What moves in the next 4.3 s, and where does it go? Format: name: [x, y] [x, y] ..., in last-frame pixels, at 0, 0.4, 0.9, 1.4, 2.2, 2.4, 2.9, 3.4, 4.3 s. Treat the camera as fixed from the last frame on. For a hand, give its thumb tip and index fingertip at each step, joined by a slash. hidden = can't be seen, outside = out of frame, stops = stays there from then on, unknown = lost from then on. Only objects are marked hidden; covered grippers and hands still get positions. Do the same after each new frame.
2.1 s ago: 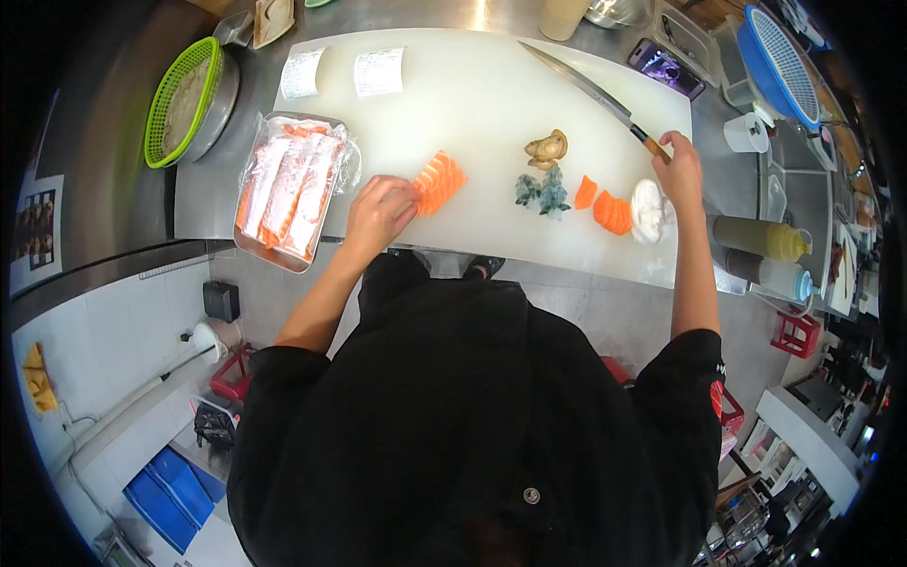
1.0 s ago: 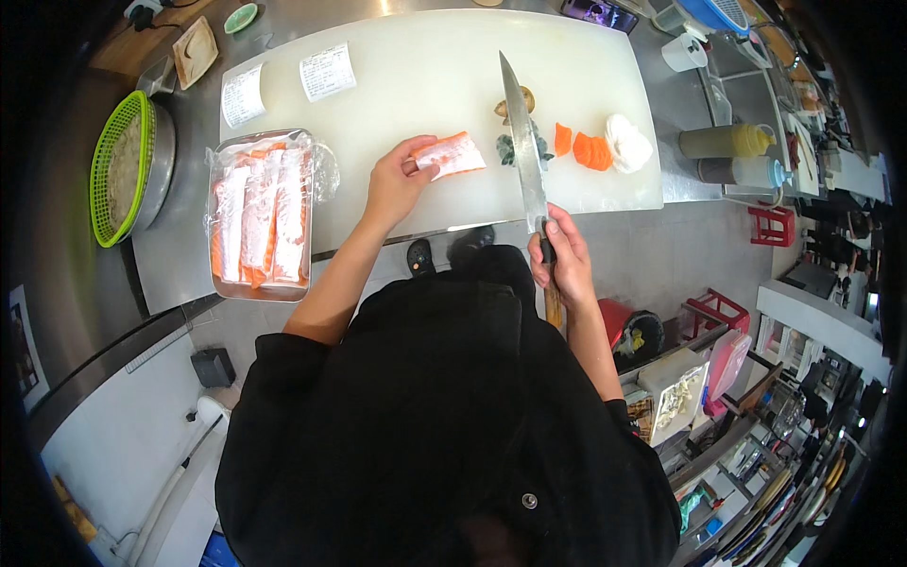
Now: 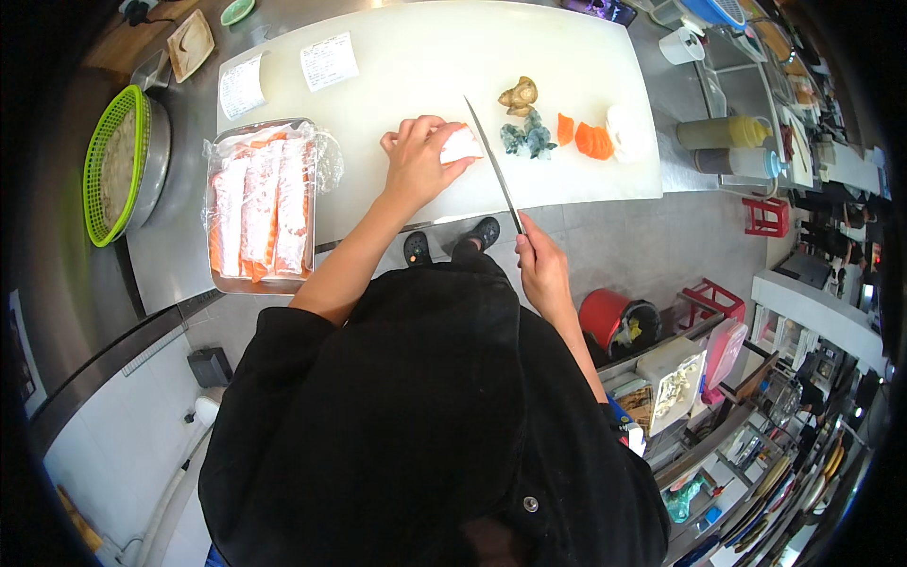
long knife with wooden handle: [506, 196] [503, 197] [489, 188] [509, 240] [477, 186] [490, 215] [481, 203] [467, 189] [462, 197]
left hand: [468, 165]/[460, 132] [462, 161]/[458, 143] [459, 162]/[460, 157] [455, 160]/[454, 152] [449, 161]/[452, 152] [449, 161]/[450, 153] [436, 157]/[437, 148] [437, 154]/[438, 144] [425, 153]/[428, 145]
right hand: [523, 237]/[521, 214] [522, 242]/[518, 213] [510, 243]/[499, 208] [535, 306]/[529, 269] [504, 243]/[492, 208] [518, 276]/[507, 239] [507, 262]/[498, 226] [494, 245]/[482, 206] [489, 251]/[477, 216]

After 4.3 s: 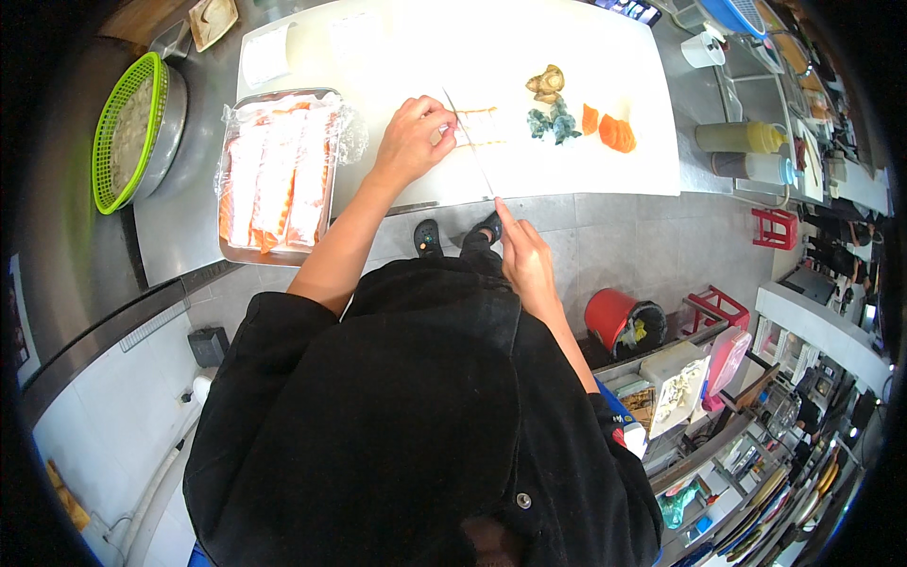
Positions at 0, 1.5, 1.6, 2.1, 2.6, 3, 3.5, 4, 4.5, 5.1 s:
long knife with wooden handle: [485, 177] [505, 238] [512, 251] [586, 215] [587, 52] [548, 31] stops
small salmon slice: hidden hidden hidden hidden [444, 133] [440, 136] [439, 151] [439, 139] [447, 159] [439, 136]
left hand: [449, 133]/[452, 125] [437, 134]/[439, 119] [435, 134]/[439, 111] [444, 121]/[448, 111] [406, 119]/[408, 100] [436, 140]/[432, 129] [420, 161]/[413, 158] [428, 153]/[429, 135] [425, 162]/[424, 160] [428, 129]/[414, 124]
right hand: [508, 235]/[498, 198] [532, 310]/[525, 273] [539, 314]/[535, 279] [590, 258]/[596, 242] [606, 76]/[608, 66] [571, 48]/[567, 29] [630, 80]/[635, 64] [645, 119]/[648, 104] stops

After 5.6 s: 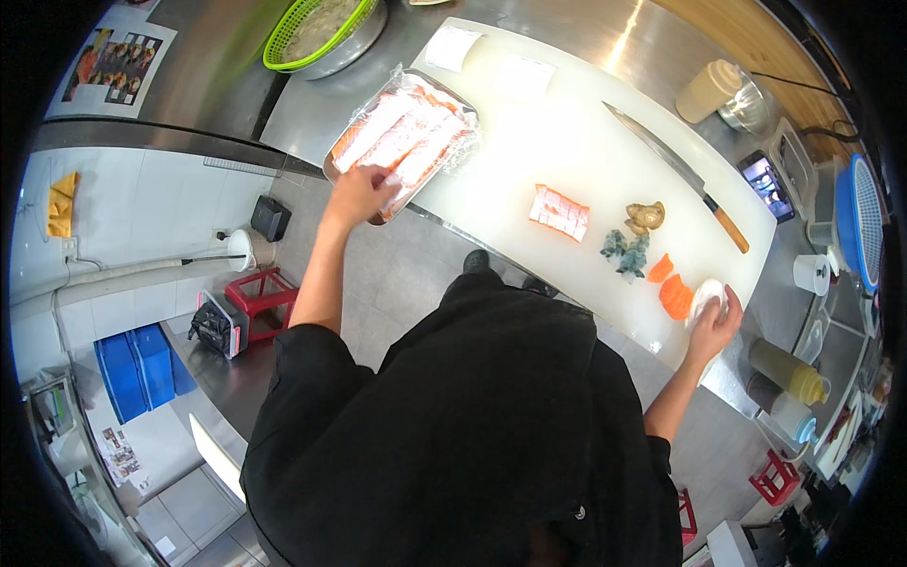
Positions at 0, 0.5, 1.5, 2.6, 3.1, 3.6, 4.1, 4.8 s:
long salmon fillet: [422, 159] [440, 150] [439, 73] [427, 164] [434, 159] stops
pale salmon belly fillet: [371, 132] [371, 132] [371, 132] [371, 132] [371, 132] [385, 147] [376, 155] [392, 150]
left hand: [400, 184]/[384, 171] [446, 189]/[432, 167] [464, 59]/[466, 61] [404, 198]/[417, 208] [409, 165]/[413, 147] [397, 126]/[409, 111] [385, 139]/[396, 129] [391, 140]/[397, 141]
right hand: [718, 301]/[728, 289] [630, 255]/[633, 237] [600, 301]/[606, 290] [563, 283]/[565, 272] [532, 269]/[532, 258] [503, 263]/[504, 250] [514, 263]/[516, 253] [523, 267]/[524, 255]

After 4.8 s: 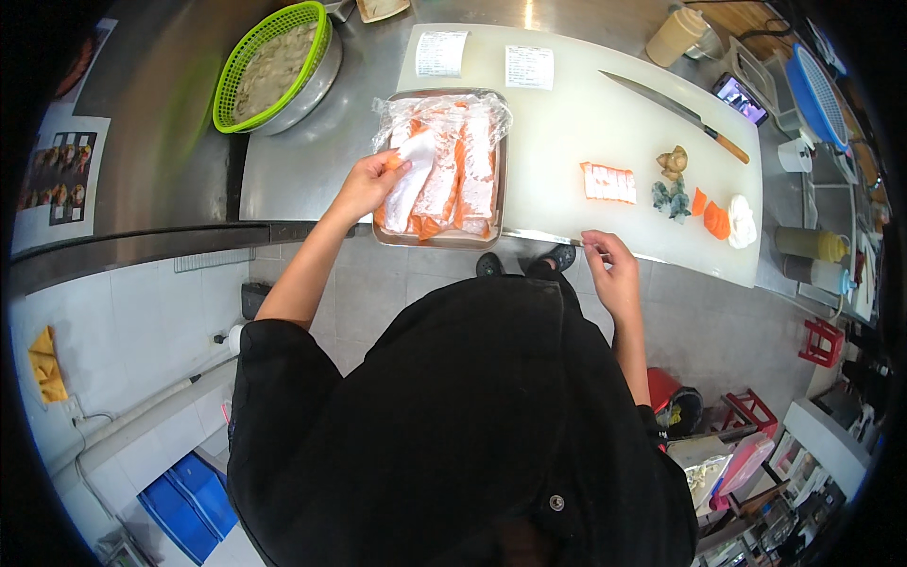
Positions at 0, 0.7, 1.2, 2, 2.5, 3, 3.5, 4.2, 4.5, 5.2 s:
pale salmon belly fillet: [410, 177] [556, 154] [567, 146] stops
left hand: [406, 166]/[408, 166] [535, 129]/[534, 117] [572, 177]/[573, 164] [588, 177]/[571, 169] [589, 183]/[580, 170] [596, 187]/[593, 170] [590, 186]/[592, 168] [583, 186]/[590, 166] [584, 183]/[580, 165] [579, 183]/[582, 169]
right hand: [590, 246]/[586, 235] [637, 244]/[636, 232] [612, 181]/[606, 161] [607, 183]/[608, 173] [597, 185]/[599, 171] [606, 183]/[603, 172] [613, 180]/[607, 167] [619, 177]/[612, 165] [612, 174]/[607, 163] [601, 181]/[599, 171]

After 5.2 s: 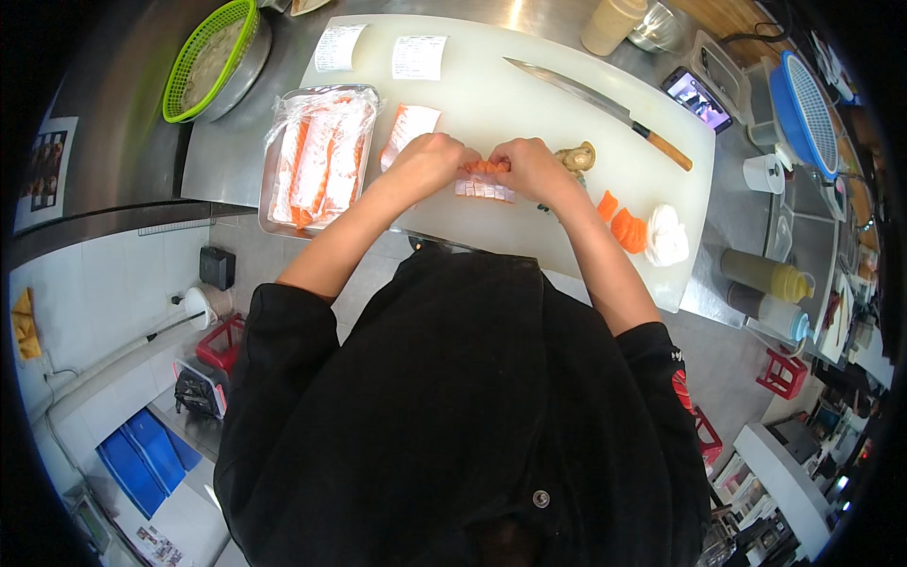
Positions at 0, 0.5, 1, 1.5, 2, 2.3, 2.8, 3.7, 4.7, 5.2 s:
long knife with wooden handle: [609, 105] [609, 105] [609, 105] [609, 105] [609, 105] [609, 105] [609, 105] [609, 109] [600, 219] [577, 237]
short salmon block: [485, 177] [487, 156] [488, 191] [485, 183] [485, 167] [483, 165] [504, 83] stops
pale salmon belly fillet: [407, 142] [407, 142] [407, 142] [407, 142] [407, 142] [407, 142] [407, 142] [421, 156] [487, 177] [501, 182]
left hand: [466, 177]/[472, 163] [473, 168]/[480, 152] [474, 204]/[477, 189] [468, 186]/[467, 172] [468, 176]/[473, 156] [475, 174]/[478, 157] [487, 92]/[494, 69] [430, 136]/[432, 115] [478, 144]/[474, 131] [485, 156]/[484, 148]
right hand: [492, 176]/[494, 165] [499, 168]/[498, 152] [496, 207]/[494, 193] [502, 196]/[499, 177] [501, 176]/[498, 155] [498, 174]/[494, 159] [517, 102]/[514, 75] [652, 159]/[656, 147] [602, 269]/[605, 255] [573, 282]/[576, 271]

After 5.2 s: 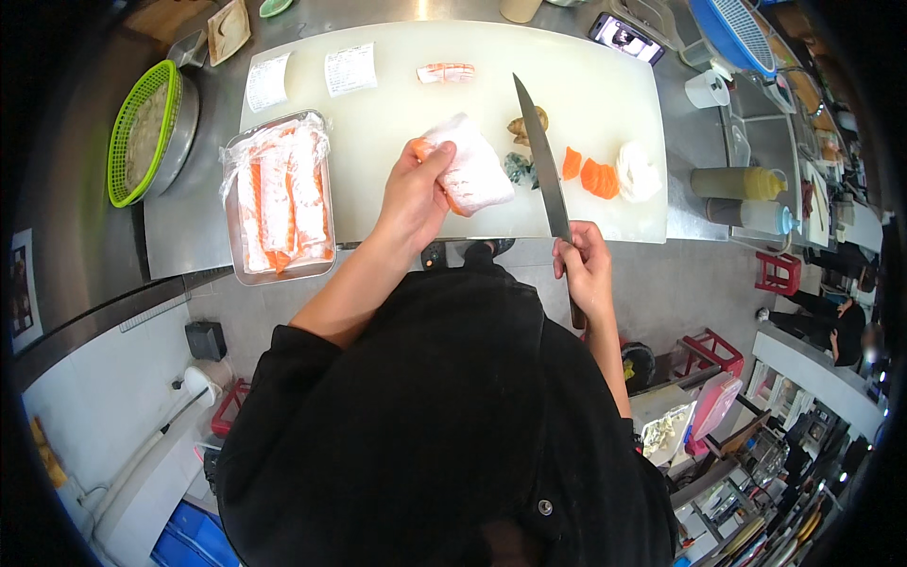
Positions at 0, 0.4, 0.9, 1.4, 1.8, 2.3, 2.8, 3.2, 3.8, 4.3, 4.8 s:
long knife with wooden handle: [553, 198] [534, 213] [531, 238] [508, 222] [485, 183] [477, 170] [471, 166] [477, 178] [466, 173] [466, 186] [468, 196]
pale salmon belly fillet: [468, 166] [446, 152] [437, 149] [440, 164] [450, 163] [448, 163] [448, 164] [447, 160] stops
left hand: [445, 146]/[440, 139] [415, 102]/[397, 79] [469, 227]/[479, 209] [437, 153]/[435, 146] [430, 126]/[432, 121] [432, 127]/[432, 121] [429, 129]/[429, 122] [425, 130]/[424, 123] [420, 136]/[418, 127] [416, 138]/[413, 128] [410, 137]/[409, 129]
right hand: [562, 243]/[561, 232] [552, 248]/[547, 234] [544, 266]/[537, 240] [528, 257]/[515, 227] [514, 224]/[494, 190] [508, 215]/[485, 178] [503, 210]/[480, 174] [505, 218]/[481, 183] [496, 214]/[474, 178] [496, 226]/[474, 191] [492, 234]/[474, 196]

